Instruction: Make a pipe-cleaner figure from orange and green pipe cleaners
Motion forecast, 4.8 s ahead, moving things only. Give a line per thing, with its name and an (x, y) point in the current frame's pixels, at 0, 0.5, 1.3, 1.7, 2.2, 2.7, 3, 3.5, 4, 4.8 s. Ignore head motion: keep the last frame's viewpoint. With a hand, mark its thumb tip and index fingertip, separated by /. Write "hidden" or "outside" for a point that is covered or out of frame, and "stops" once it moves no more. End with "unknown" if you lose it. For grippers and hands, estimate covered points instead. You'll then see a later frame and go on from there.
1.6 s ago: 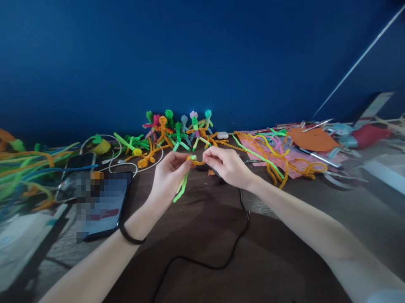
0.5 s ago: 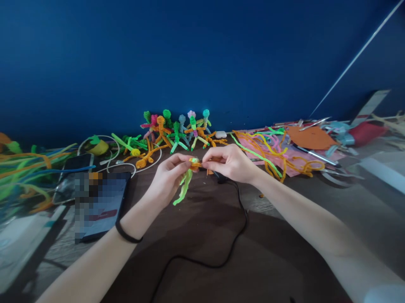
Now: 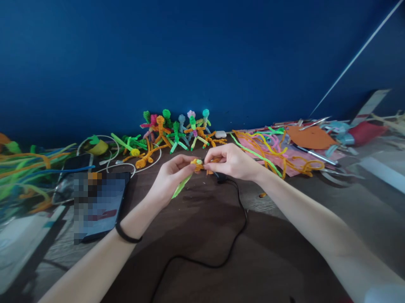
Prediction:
green and orange pipe-cleaner figure: (194, 168) (194, 167) (195, 168) (195, 170) (197, 166) (196, 166) (196, 165) (196, 163) (195, 165) (169, 173)
black hot glue gun: (219, 176) (219, 176) (219, 176) (219, 176) (219, 176) (219, 176) (219, 176) (219, 176) (219, 176) (204, 162)
left hand: (197, 165)/(199, 161) (201, 168)/(202, 166) (200, 166)/(205, 166) (205, 174)/(198, 161) (201, 167)/(196, 165) (203, 171)/(198, 163) (200, 169)/(197, 164) (202, 168)/(200, 157) (198, 164)/(197, 166) (171, 159)/(167, 161)

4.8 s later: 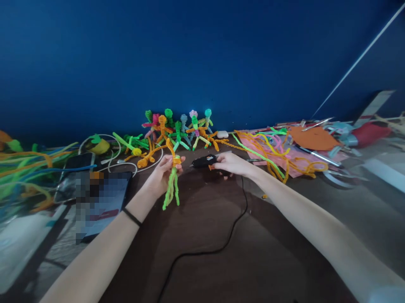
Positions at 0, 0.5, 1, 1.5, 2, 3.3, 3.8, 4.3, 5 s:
black hot glue gun: (208, 162) (203, 157) (201, 163) (200, 165) (202, 166) (205, 165) (205, 165) (206, 164) (208, 158)
left hand: (175, 160)/(172, 161) (174, 163)/(172, 162) (174, 165)/(173, 165) (175, 167)/(175, 165) (179, 167)/(177, 166) (180, 166)/(179, 166) (180, 167)/(178, 166) (180, 166)/(179, 166) (176, 164)/(176, 163)
right hand: (210, 168)/(216, 169) (210, 169)/(201, 167) (198, 176)/(200, 179) (197, 179)/(201, 182) (199, 179)/(203, 182) (203, 178)/(208, 182) (203, 178)/(210, 184) (203, 178)/(210, 184) (204, 167)/(206, 175)

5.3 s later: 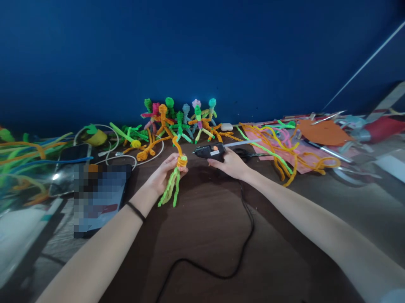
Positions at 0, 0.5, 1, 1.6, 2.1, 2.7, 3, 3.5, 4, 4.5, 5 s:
green and orange pipe-cleaner figure: (177, 172) (181, 176) (185, 177) (188, 178) (185, 178) (188, 175) (189, 176) (190, 177) (189, 174) (190, 176) (191, 178)
left hand: (182, 160)/(181, 158) (187, 165)/(185, 163) (192, 167)/(189, 166) (198, 169)/(194, 168) (195, 166)/(192, 166) (196, 165)/(191, 164) (196, 167)/(193, 164) (198, 168)/(196, 160) (194, 164)/(191, 161) (195, 166)/(194, 163) (197, 168)/(195, 166)
right hand: (209, 160)/(212, 160) (211, 155)/(224, 168) (212, 154)/(225, 165) (206, 162)/(207, 169) (206, 162)/(198, 162) (204, 165)/(206, 168) (204, 165)/(207, 169) (205, 166)/(207, 169) (205, 166)/(204, 165) (205, 164)/(206, 167) (205, 167)/(205, 170)

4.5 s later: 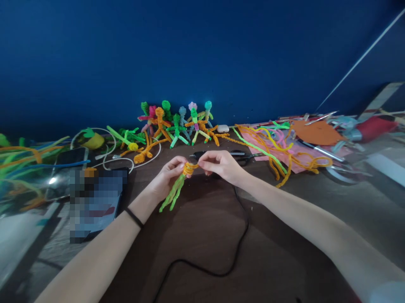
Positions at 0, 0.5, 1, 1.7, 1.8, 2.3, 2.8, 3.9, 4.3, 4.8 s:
green and orange pipe-cleaner figure: (183, 177) (184, 178) (185, 179) (190, 174) (191, 174) (190, 175) (191, 173) (198, 162) (200, 162) (190, 155)
black hot glue gun: (199, 155) (199, 155) (199, 155) (199, 155) (199, 155) (199, 155) (199, 155) (199, 155) (199, 155) (214, 157)
left hand: (187, 167)/(187, 164) (190, 168)/(189, 167) (190, 167)/(189, 166) (197, 166)/(199, 162) (197, 165)/(200, 161) (197, 164)/(199, 161) (196, 165)/(200, 160) (202, 164)/(207, 153) (204, 165)/(208, 153) (193, 156)/(197, 145)
right hand: (198, 165)/(199, 168) (197, 168)/(198, 171) (196, 167)/(198, 167) (201, 163)/(203, 163) (201, 163)/(204, 163) (200, 164)/(201, 165) (203, 164)/(204, 165) (205, 160)/(208, 156) (207, 159)/(209, 159) (207, 165)/(224, 168)

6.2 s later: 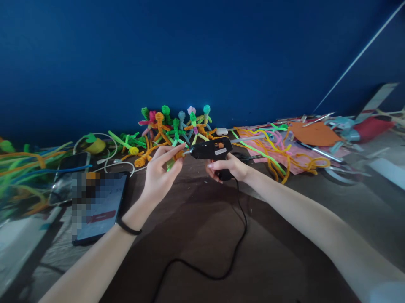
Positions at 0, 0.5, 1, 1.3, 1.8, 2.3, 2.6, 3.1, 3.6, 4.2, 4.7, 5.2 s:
black hot glue gun: (215, 151) (214, 151) (214, 151) (214, 151) (214, 150) (214, 150) (214, 151) (214, 151) (214, 151) (213, 148) (208, 155) (210, 159)
left hand: (181, 160)/(187, 145) (183, 160)/(187, 145) (183, 160)/(187, 146) (183, 159)/(184, 144) (183, 160)/(176, 149) (182, 160)/(174, 152) (182, 158)/(175, 152) (183, 160)/(176, 152) (183, 159)/(175, 152) (179, 156)/(171, 150) (179, 155)/(171, 150) (185, 159)/(179, 154)
right hand: (210, 167)/(214, 171) (210, 167)/(214, 171) (210, 167)/(214, 172) (210, 167)/(214, 172) (209, 166)/(214, 171) (210, 167)/(214, 172) (210, 168)/(215, 173) (209, 168)/(215, 173) (210, 168)/(216, 173) (209, 163)/(209, 164) (206, 153)/(213, 168) (211, 158)/(222, 166)

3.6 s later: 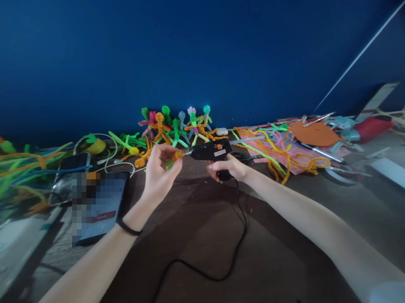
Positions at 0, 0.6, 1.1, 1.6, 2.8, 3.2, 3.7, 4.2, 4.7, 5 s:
green and orange pipe-cleaner figure: (176, 157) (173, 153) (175, 153) (181, 157) (188, 164) (188, 165) (190, 164) (189, 162) (191, 163) (192, 164)
black hot glue gun: (214, 151) (214, 148) (208, 155) (210, 159) (221, 175) stops
left hand: (183, 160)/(175, 152) (179, 156)/(171, 150) (179, 155)/(171, 151) (185, 159)/(179, 154) (192, 167)/(189, 161) (191, 168)/(191, 162) (192, 168)/(192, 163) (192, 165)/(189, 161) (196, 165)/(191, 162) (198, 168)/(193, 163)
right hand: (210, 168)/(216, 173) (209, 163)/(209, 164) (207, 153)/(213, 169) (211, 158)/(222, 167) (202, 155)/(207, 164) (201, 160)/(206, 166) (202, 158)/(205, 161) (199, 158)/(203, 159) (203, 160)/(204, 162) (203, 162)/(204, 164)

